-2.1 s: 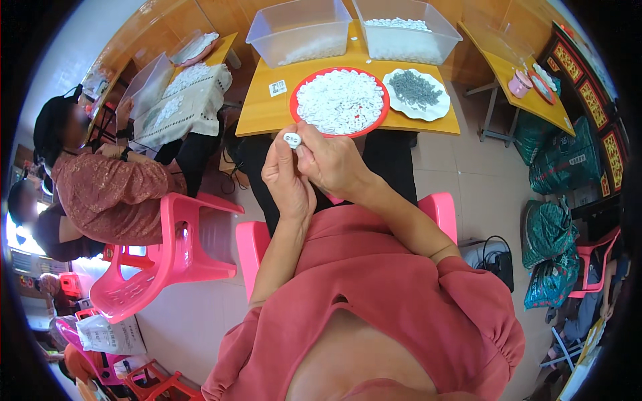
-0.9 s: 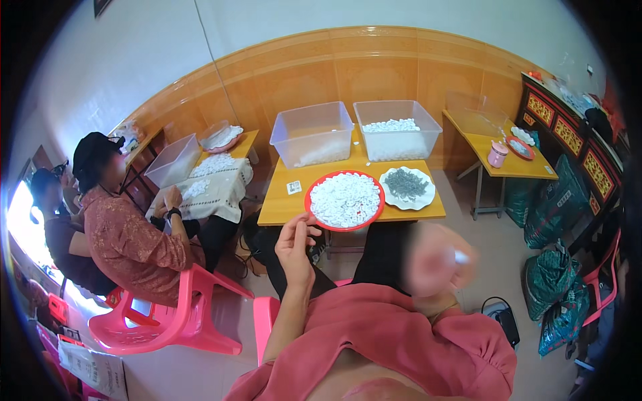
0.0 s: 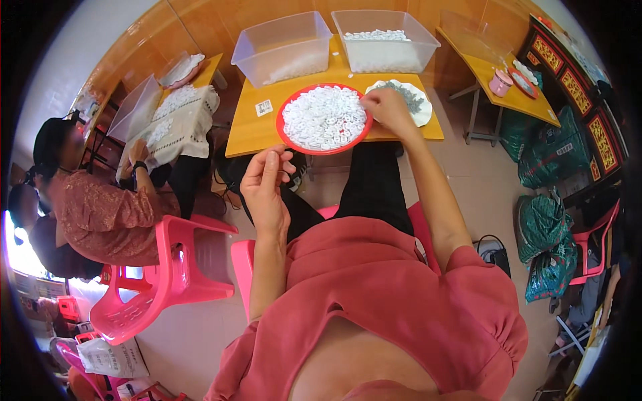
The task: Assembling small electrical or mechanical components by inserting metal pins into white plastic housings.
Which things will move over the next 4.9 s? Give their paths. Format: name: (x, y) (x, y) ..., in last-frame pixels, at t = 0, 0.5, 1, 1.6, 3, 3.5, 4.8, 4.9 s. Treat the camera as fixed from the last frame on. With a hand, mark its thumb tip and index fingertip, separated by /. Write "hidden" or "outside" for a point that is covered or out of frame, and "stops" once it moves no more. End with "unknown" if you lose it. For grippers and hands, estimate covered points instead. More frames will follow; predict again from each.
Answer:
right hand: (365, 103)/(365, 103) (345, 113)/(345, 113) (351, 109)/(348, 110) (347, 114)/(348, 113) (396, 111)/(396, 111) (401, 116)/(400, 116) (297, 152)/(295, 158) (295, 153)/(293, 160)

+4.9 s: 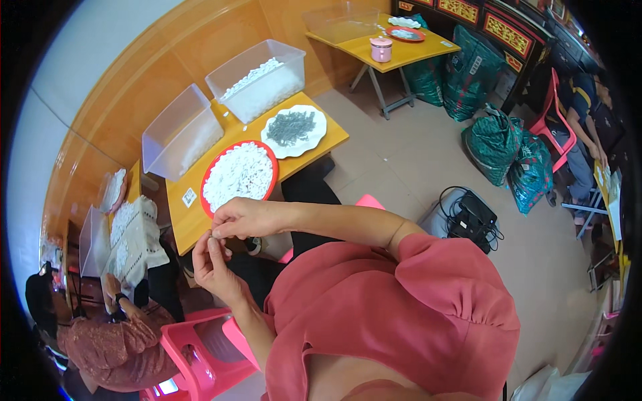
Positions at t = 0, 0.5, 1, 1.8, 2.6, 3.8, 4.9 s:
small metal pin: hidden hidden hidden hidden hidden (209, 239) (213, 225)
right hand: (217, 235)/(221, 240) (215, 235)/(219, 237) (215, 239)/(218, 246) (228, 178)/(232, 175) (294, 142)/(294, 145) (218, 241)/(222, 238) (220, 222)/(222, 224)

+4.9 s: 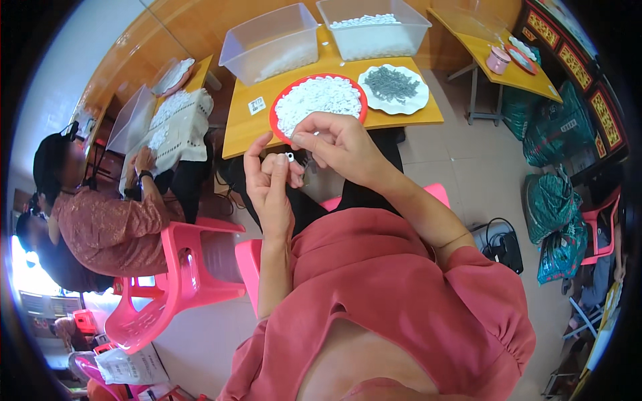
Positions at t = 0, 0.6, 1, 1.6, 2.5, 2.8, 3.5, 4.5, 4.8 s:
small metal pin: (291, 139) (289, 145) (286, 156) (287, 156) (281, 158) (282, 154) stops
left hand: (284, 157)/(271, 136) (277, 157)/(263, 137) (276, 157)/(262, 137) (279, 156)/(267, 137) (278, 160)/(264, 143) (276, 157)/(266, 140) (281, 156)/(281, 145) (280, 159)/(279, 155) (281, 157)/(280, 153)
right hand: (301, 140)/(300, 143) (301, 143)/(298, 143) (300, 153)/(303, 154) (301, 152)/(300, 154) (292, 158)/(293, 157) (292, 155)/(292, 158) (295, 150)/(295, 151) (294, 155)/(293, 155) (293, 155)/(290, 157)

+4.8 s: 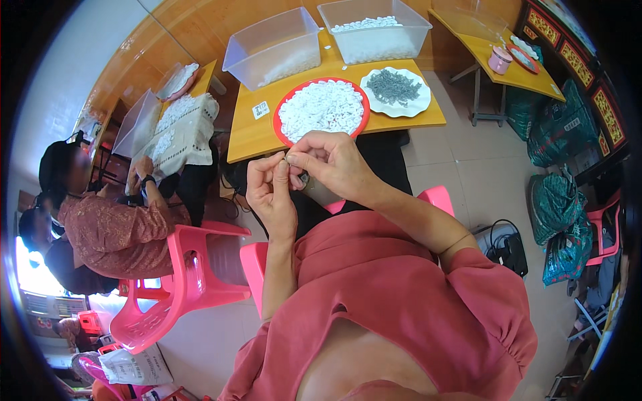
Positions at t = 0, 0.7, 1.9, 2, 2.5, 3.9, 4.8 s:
round white plastic housing: hidden hidden hidden (328, 114) (291, 156) (294, 151) (296, 153)
left hand: (283, 163)/(282, 158) (270, 159)/(270, 152) (274, 160)/(274, 152) (277, 158)/(278, 151) (278, 159)/(283, 150) (273, 163)/(277, 153) (281, 162)/(280, 154)
right hand: (294, 160)/(291, 162) (336, 126)/(340, 120) (342, 118)/(337, 115) (332, 115)/(329, 109) (300, 154)/(290, 148) (299, 148)/(287, 141) (301, 149)/(289, 144)

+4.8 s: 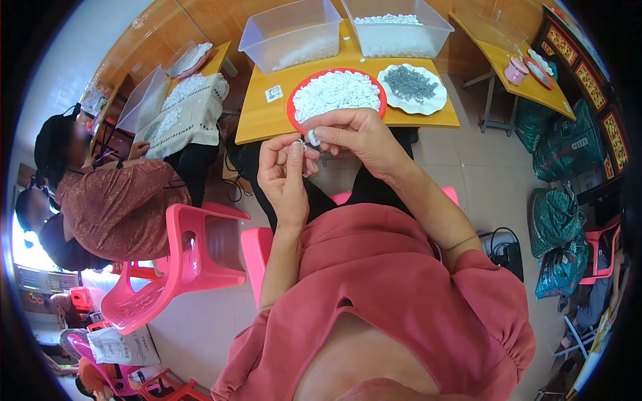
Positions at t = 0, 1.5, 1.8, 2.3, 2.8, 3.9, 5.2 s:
left hand: (297, 145)/(296, 137) (307, 145)/(303, 138) (309, 144)/(307, 141) (316, 149)/(316, 134) (319, 151)/(318, 132) (307, 147)/(308, 132) (305, 150)/(310, 133)
right hand: (319, 134)/(307, 127) (321, 136)/(309, 130) (322, 136)/(313, 133) (325, 138)/(314, 127) (324, 139)/(313, 120) (319, 130)/(309, 125) (314, 144)/(318, 163)

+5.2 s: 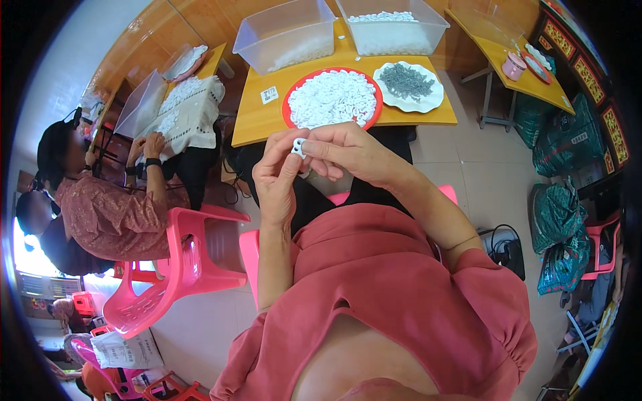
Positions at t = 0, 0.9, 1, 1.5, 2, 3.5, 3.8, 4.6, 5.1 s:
left hand: (299, 153)/(303, 135) (291, 160)/(303, 138) (291, 163)/(304, 141) (286, 155)/(298, 137) (300, 148)/(304, 129) (286, 147)/(299, 147) (326, 188)/(324, 183) (326, 187)/(321, 187) (329, 192)/(326, 190)
right hand: (308, 146)/(312, 165) (307, 169)/(312, 150) (307, 172)/(312, 152) (305, 159)/(306, 148) (315, 135)/(321, 165) (332, 154)/(332, 167) (345, 185)/(353, 185) (346, 184)/(357, 177) (346, 193)/(356, 185)

